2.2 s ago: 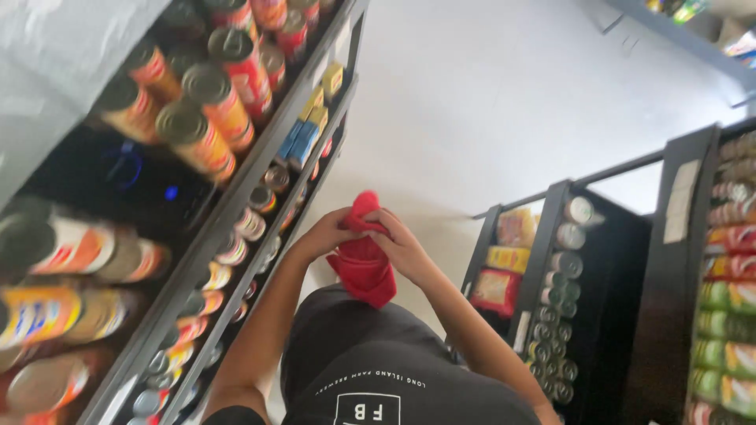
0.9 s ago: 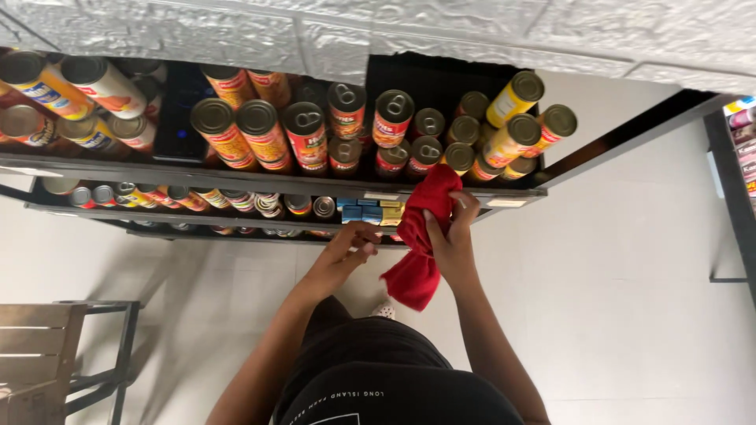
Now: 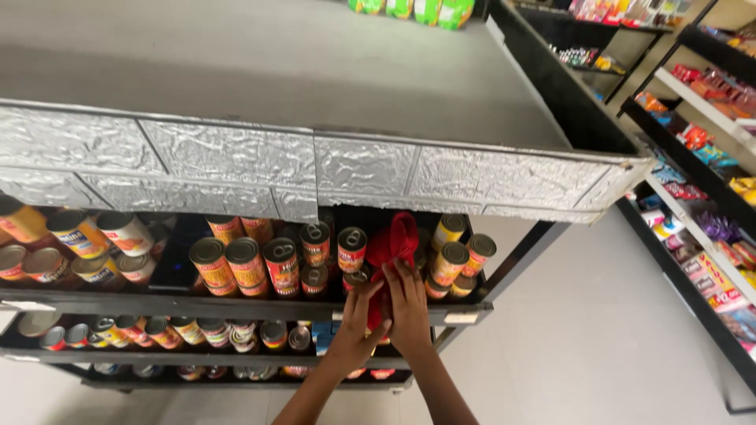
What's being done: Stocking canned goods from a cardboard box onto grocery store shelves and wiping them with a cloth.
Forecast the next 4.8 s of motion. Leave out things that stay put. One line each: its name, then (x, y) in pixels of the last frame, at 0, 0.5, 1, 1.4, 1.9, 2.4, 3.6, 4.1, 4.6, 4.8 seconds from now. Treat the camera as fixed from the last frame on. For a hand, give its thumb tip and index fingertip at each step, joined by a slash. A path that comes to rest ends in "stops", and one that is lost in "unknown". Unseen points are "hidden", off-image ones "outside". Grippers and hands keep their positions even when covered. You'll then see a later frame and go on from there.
red cloth: (390, 254) (402, 285) (440, 316) (491, 375) stops
left hand: (389, 323)/(380, 282) (389, 341)/(386, 313) (415, 384)/(416, 375) outside outside outside outside outside outside outside
right hand: (383, 302)/(384, 265) (410, 321)/(407, 297) (429, 365)/(424, 344) outside outside outside outside outside outside outside

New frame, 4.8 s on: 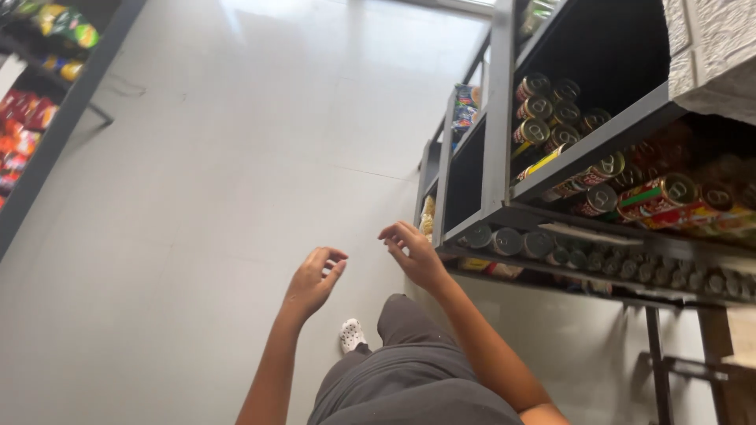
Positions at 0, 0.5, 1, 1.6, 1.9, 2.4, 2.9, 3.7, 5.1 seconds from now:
green and yellow sardine can: hidden (538, 116) (538, 116) (538, 116) (538, 116) (616, 114) (635, 80) (578, 40) (539, 57)
green and yellow sardine can: hidden (542, 140) (542, 140) (542, 140) (605, 140) (604, 151) (618, 129) (585, 48) (554, 73)
left hand: (345, 265)/(344, 260) (419, 194)/(420, 190) (478, 143)/(482, 138) (561, 137)/(583, 124) (565, 162)/(597, 143) (574, 154)/(606, 137) (583, 139)/(623, 114) (569, 75)/(591, 81) (543, 68)/(572, 94)
right hand: (387, 242)/(381, 238) (465, 178)/(459, 171) (500, 142)/(500, 135) (572, 166)/(617, 159) (575, 163)/(619, 157) (575, 164)/(617, 161) (584, 146)/(627, 144) (607, 55)/(612, 62) (571, 132)/(610, 140)

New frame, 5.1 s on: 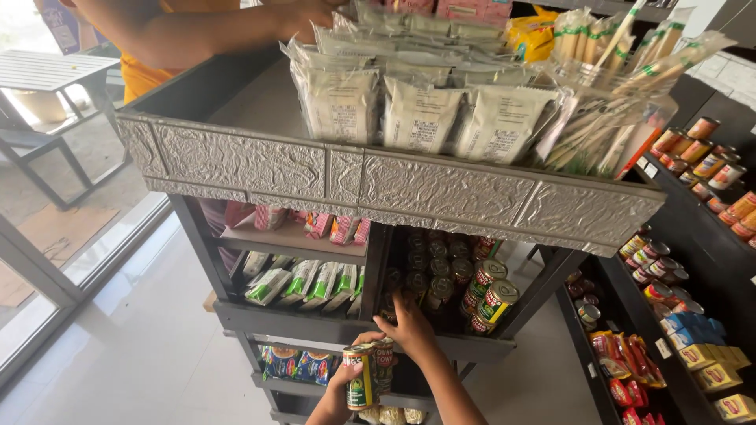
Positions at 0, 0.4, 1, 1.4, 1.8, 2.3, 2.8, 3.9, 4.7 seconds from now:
green and yellow sardine can: (359, 377) (360, 377) (367, 372) (362, 361) (364, 352) (367, 366) (376, 380) (408, 388) outside
green and yellow sardine can: (383, 364) (382, 366) (404, 396) (395, 391) (391, 389) (389, 400) (404, 404) (428, 423) hidden
green and yellow sardine can: (396, 301) (401, 306) (396, 362) (386, 356) (386, 356) (385, 366) (400, 368) (431, 387) outside
pair of green sardine cans: hidden hidden hidden hidden hidden (422, 305) (420, 292) (488, 400) outside
left hand: (360, 367)/(381, 334) (362, 367)/(385, 331) (365, 361)/(396, 349) (348, 360)/(389, 345) (343, 350)/(390, 338) (350, 366)/(388, 346) (365, 366)/(398, 349) (393, 375)/(429, 367) outside
right hand: (377, 320)/(393, 291) (394, 308)/(405, 278) (386, 331)/(392, 322) (386, 327)/(380, 328) (419, 309)/(422, 299) (392, 318)/(409, 287) (387, 309)/(408, 283) (509, 376)/(489, 356) outside

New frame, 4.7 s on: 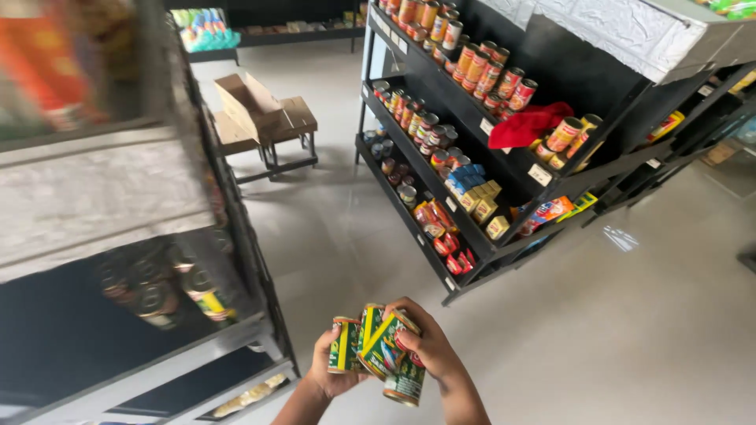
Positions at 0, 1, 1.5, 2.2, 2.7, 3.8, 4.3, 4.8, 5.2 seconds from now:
open cardboard box: (250, 106) (250, 106) (250, 106) (250, 106) (250, 106) (238, 65) (253, 85) (256, 68) (259, 58)
green and yellow sardine can: (344, 346) (370, 169) (340, 126) (285, 99) (246, 69) (250, 60) (244, 62) (245, 67) (247, 72)
green and yellow sardine can: (373, 331) (388, 153) (354, 110) (295, 83) (254, 56) (250, 41) (246, 44) (246, 50) (248, 54)
pair of green sardine cans: (398, 358) (404, 147) (369, 98) (297, 32) (264, 36) (221, 24) (221, 24) (221, 24) (235, 72)
left hand: (337, 328)/(371, 328) (366, 156)/(379, 157) (334, 116)/(346, 117) (279, 94)/(296, 91) (238, 65)/(248, 65) (247, 61)/(253, 57) (240, 63)/(246, 59) (240, 68)/(245, 65) (242, 73)/(247, 70)
right hand: (399, 338)/(388, 316) (414, 146)/(402, 154) (372, 110)/(362, 119) (309, 59)/(303, 71) (268, 63)/(271, 66) (259, 94)/(251, 81) (278, 107)/(282, 90) (280, 108)/(282, 102) (264, 137)/(257, 134)

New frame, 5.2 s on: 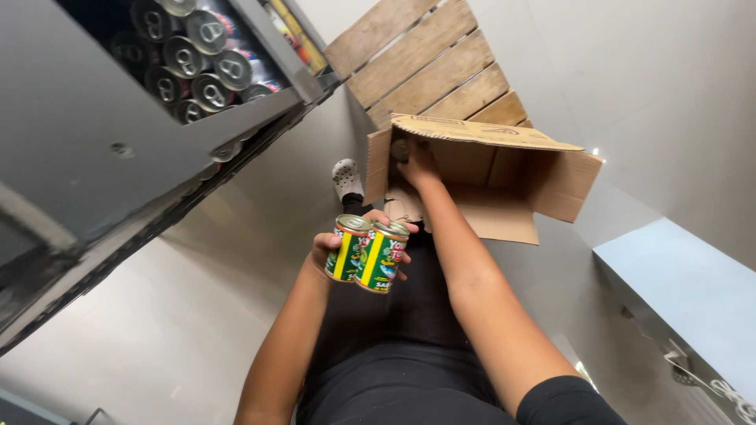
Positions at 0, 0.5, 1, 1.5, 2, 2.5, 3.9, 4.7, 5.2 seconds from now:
green and yellow sardine can: (347, 248) (344, 255) (393, 256) (377, 241) (377, 239) (372, 244) (392, 211) (437, 168) (427, 157)
green and yellow sardine can: hidden hidden (412, 238) (387, 231) (392, 233) (393, 241) (427, 185) (402, 187) (402, 187)
green and yellow sardine can: (383, 257) (381, 248) (440, 225) (445, 155) (427, 150) (420, 146) (381, 140) stops
pair of green sardine cans: (400, 153) (405, 180) stops
left hand: (332, 243)/(382, 220) (344, 227)/(391, 208) (396, 221)/(418, 192) (367, 220)/(387, 197) (374, 221)/(393, 202) (377, 223)/(401, 208) (410, 209)/(396, 180) (420, 217)/(411, 198) (413, 217)/(406, 206)
right hand: (397, 164)/(410, 138) (427, 168)/(430, 162) (436, 225)/(439, 184) (435, 166)/(442, 148) (418, 159)/(444, 138) (422, 149)/(433, 147) (420, 194)/(432, 172) (431, 174)/(452, 151) (419, 177)/(441, 151)

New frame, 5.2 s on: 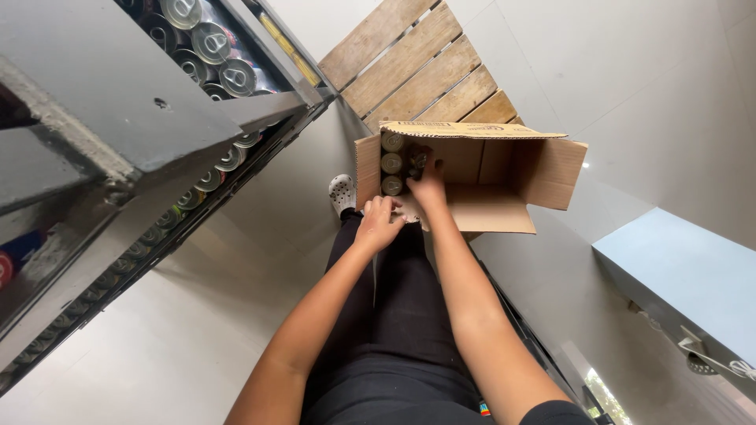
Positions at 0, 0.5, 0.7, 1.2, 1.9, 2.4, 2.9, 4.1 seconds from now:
open cardboard box: (468, 175) (468, 175) (468, 175) (440, 179) (434, 175) (407, 192) (407, 192) hidden
green and yellow sardine can: (418, 159) (404, 171) (400, 177) (378, 168) (378, 168) (378, 168) (378, 168) hidden
left hand: (406, 219)/(398, 209) (388, 208)/(385, 196) (361, 199)/(339, 181) (359, 178)/(360, 165) (362, 179)/(358, 156) (333, 222)/(304, 198) (235, 304)/(219, 286) outside
right hand: (408, 180)/(429, 153) (398, 186)/(416, 168) (396, 186)/(414, 166) (399, 171)/(408, 150) (404, 155)/(413, 152) (399, 178)/(408, 156) (255, 270)/(244, 258) outside

